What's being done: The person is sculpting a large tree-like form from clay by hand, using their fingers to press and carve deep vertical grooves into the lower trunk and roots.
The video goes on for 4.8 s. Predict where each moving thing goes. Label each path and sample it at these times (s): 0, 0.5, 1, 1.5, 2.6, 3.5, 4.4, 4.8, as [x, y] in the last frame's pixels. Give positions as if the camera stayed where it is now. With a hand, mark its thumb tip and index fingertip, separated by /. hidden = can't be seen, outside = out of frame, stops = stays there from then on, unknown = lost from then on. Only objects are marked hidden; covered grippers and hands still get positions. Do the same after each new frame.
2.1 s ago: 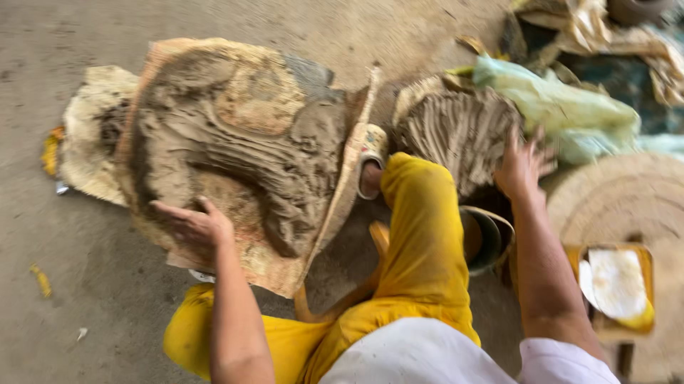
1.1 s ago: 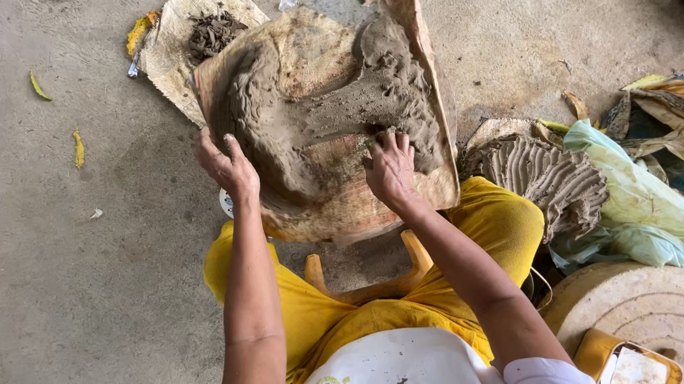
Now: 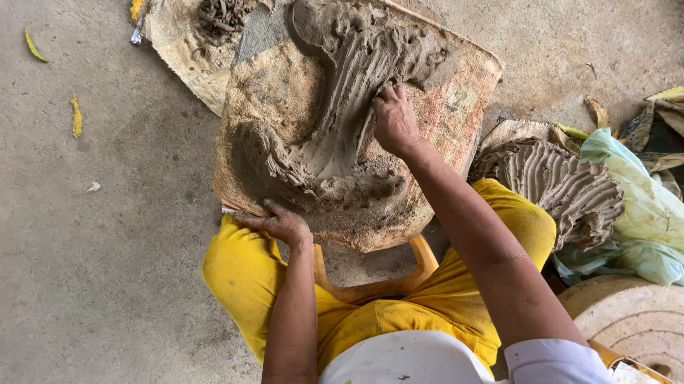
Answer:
small lump of clay: [385, 92] [372, 133] [360, 162] [400, 119] [380, 121] [358, 127] [349, 107] [339, 80]
right hand: [390, 114]/[378, 106] [385, 149]/[366, 149] [383, 168]/[365, 175] [389, 133]/[391, 130] [378, 123]/[370, 122] [356, 130]/[344, 128] [350, 115]/[335, 120] [339, 107]/[343, 110]

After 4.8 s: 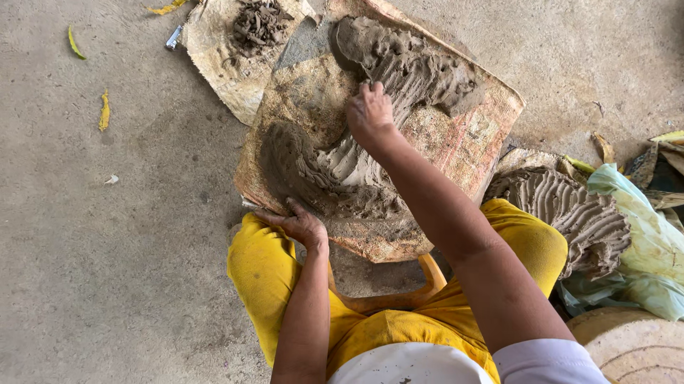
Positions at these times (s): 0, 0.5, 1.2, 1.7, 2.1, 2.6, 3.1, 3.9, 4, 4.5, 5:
small lump of clay: [366, 87] [337, 136] [353, 150] [392, 93] [367, 160] [389, 127] [368, 107] hidden hidden hidden hidden
right hand: [363, 113]/[366, 116] [342, 141]/[334, 145] [360, 169]/[357, 177] [385, 100]/[379, 97] [373, 158]/[362, 164] [402, 137]/[389, 138] [366, 132]/[366, 127] [380, 97]/[373, 87] [383, 97]/[373, 79] [334, 159]/[330, 157] [378, 129]/[371, 115]

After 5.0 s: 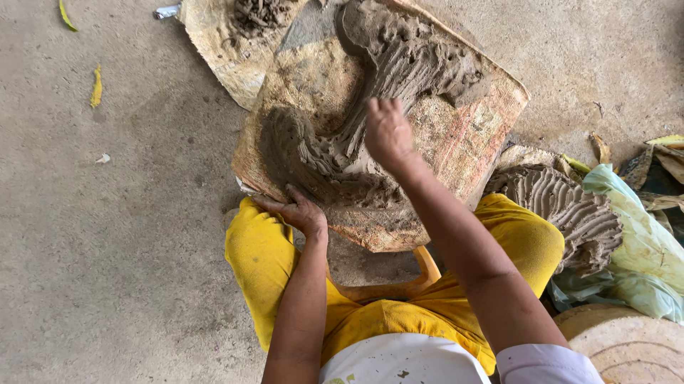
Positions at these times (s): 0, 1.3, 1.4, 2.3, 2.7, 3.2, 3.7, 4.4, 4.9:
clay tree sculpture on sack-covered board: [377, 110] [375, 115] [375, 114] [377, 102] [371, 109] [386, 112] [372, 118] [365, 116] [365, 110]
small lump of clay: hidden [422, 174] [410, 173] [406, 185] [430, 187] [449, 184] [462, 163] [491, 137] [467, 134]
left hand: [290, 187]/[252, 199] [260, 146]/[225, 158] [253, 156]/[227, 167] [275, 151]/[249, 143] [295, 185]/[272, 188] [286, 143]/[252, 130] [276, 128]/[261, 117] [288, 157]/[263, 143] [288, 156]/[263, 143]
right hand: [380, 114]/[373, 100] [413, 180]/[411, 173] [406, 180]/[400, 173] [399, 194]/[395, 185] [416, 201]/[417, 184] [440, 186]/[443, 173] [454, 163]/[460, 149] [474, 142]/[479, 134] [468, 144]/[470, 124]

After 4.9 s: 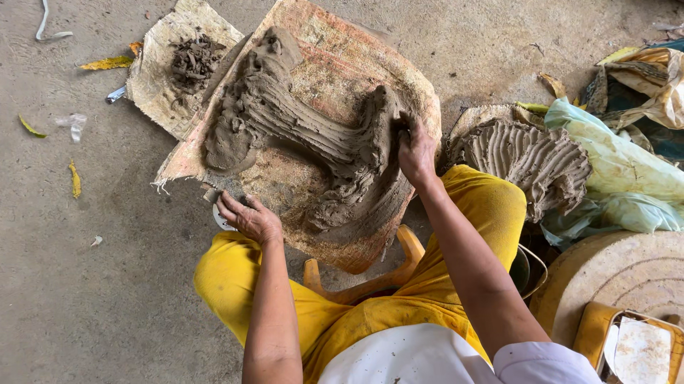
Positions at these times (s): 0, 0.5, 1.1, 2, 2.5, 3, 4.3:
small lump of clay: [405, 123] [405, 177] [401, 106] [415, 171] [394, 115] [403, 158] [411, 146]
right hand: [409, 132]/[405, 113] [405, 179]/[401, 167] [398, 108]/[393, 102] [401, 174]/[404, 177] [389, 122]/[383, 112] [398, 159]/[393, 154] [404, 156]/[399, 152]

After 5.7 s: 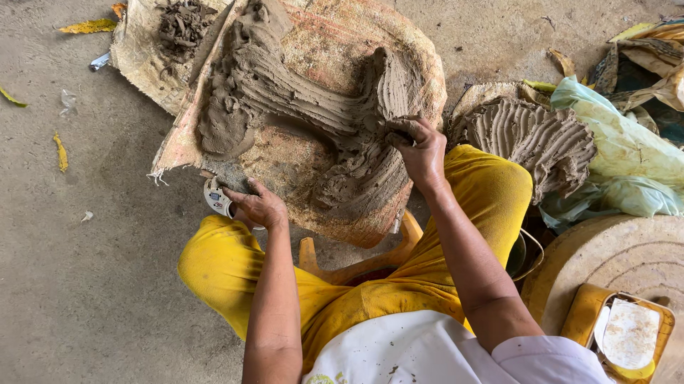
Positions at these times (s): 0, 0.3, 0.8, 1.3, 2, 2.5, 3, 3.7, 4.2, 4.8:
small lump of clay: [399, 133] [388, 160] [408, 109] [389, 147] [425, 141] [401, 139] [430, 120] [419, 148] [414, 97] [424, 134]
left hand: [249, 176]/[219, 189] [247, 178]/[219, 192] [249, 175]/[218, 189] [255, 184]/[227, 196] [268, 192]/[239, 203] [287, 200]/[259, 214] [295, 205]/[266, 216] [316, 206]/[288, 221] [335, 205]/[299, 220] [377, 219]/[326, 223]
right hand: [392, 134]/[390, 125] [382, 161]/[380, 153] [406, 107]/[400, 102] [383, 163]/[390, 133] [414, 144]/[411, 143] [401, 152]/[395, 135] [414, 123]/[423, 116] [407, 145]/[406, 152] [414, 98]/[405, 92] [413, 135]/[413, 137]

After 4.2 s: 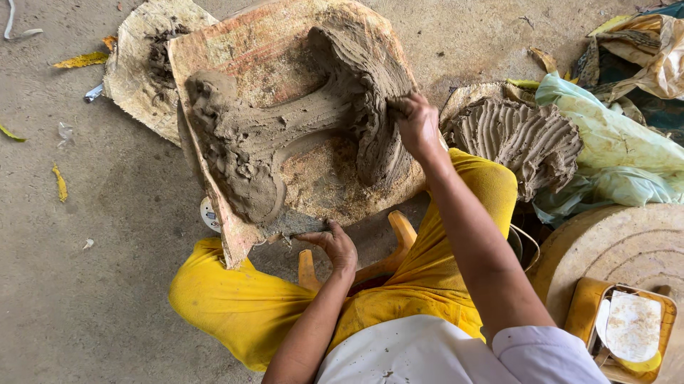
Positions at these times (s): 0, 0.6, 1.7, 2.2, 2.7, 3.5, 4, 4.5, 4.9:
clay tree sculpture on sack-covered board: [301, 119] [297, 130] [303, 119] [293, 110] [293, 105] [291, 103] [289, 100] [289, 97] [289, 93]
small lump of clay: [398, 108] [409, 143] [363, 139] [300, 153] [387, 146] [403, 142] [294, 151] [352, 121] [339, 128]
left hand: [330, 218]/[297, 236] [371, 229]/[322, 237] [227, 178]/[196, 167] [243, 183]/[214, 171] [302, 197]/[255, 151] [286, 179]/[258, 153] [251, 195]/[230, 177] [261, 191]/[227, 181] [301, 189]/[253, 175]
right hand: [397, 108]/[389, 104] [399, 145]/[399, 148] [360, 151]/[349, 139] [307, 139]/[298, 141] [375, 155]/[371, 139] [395, 148]/[391, 135] [295, 166]/[286, 153] [344, 139]/[332, 124] [364, 133]/[332, 127]

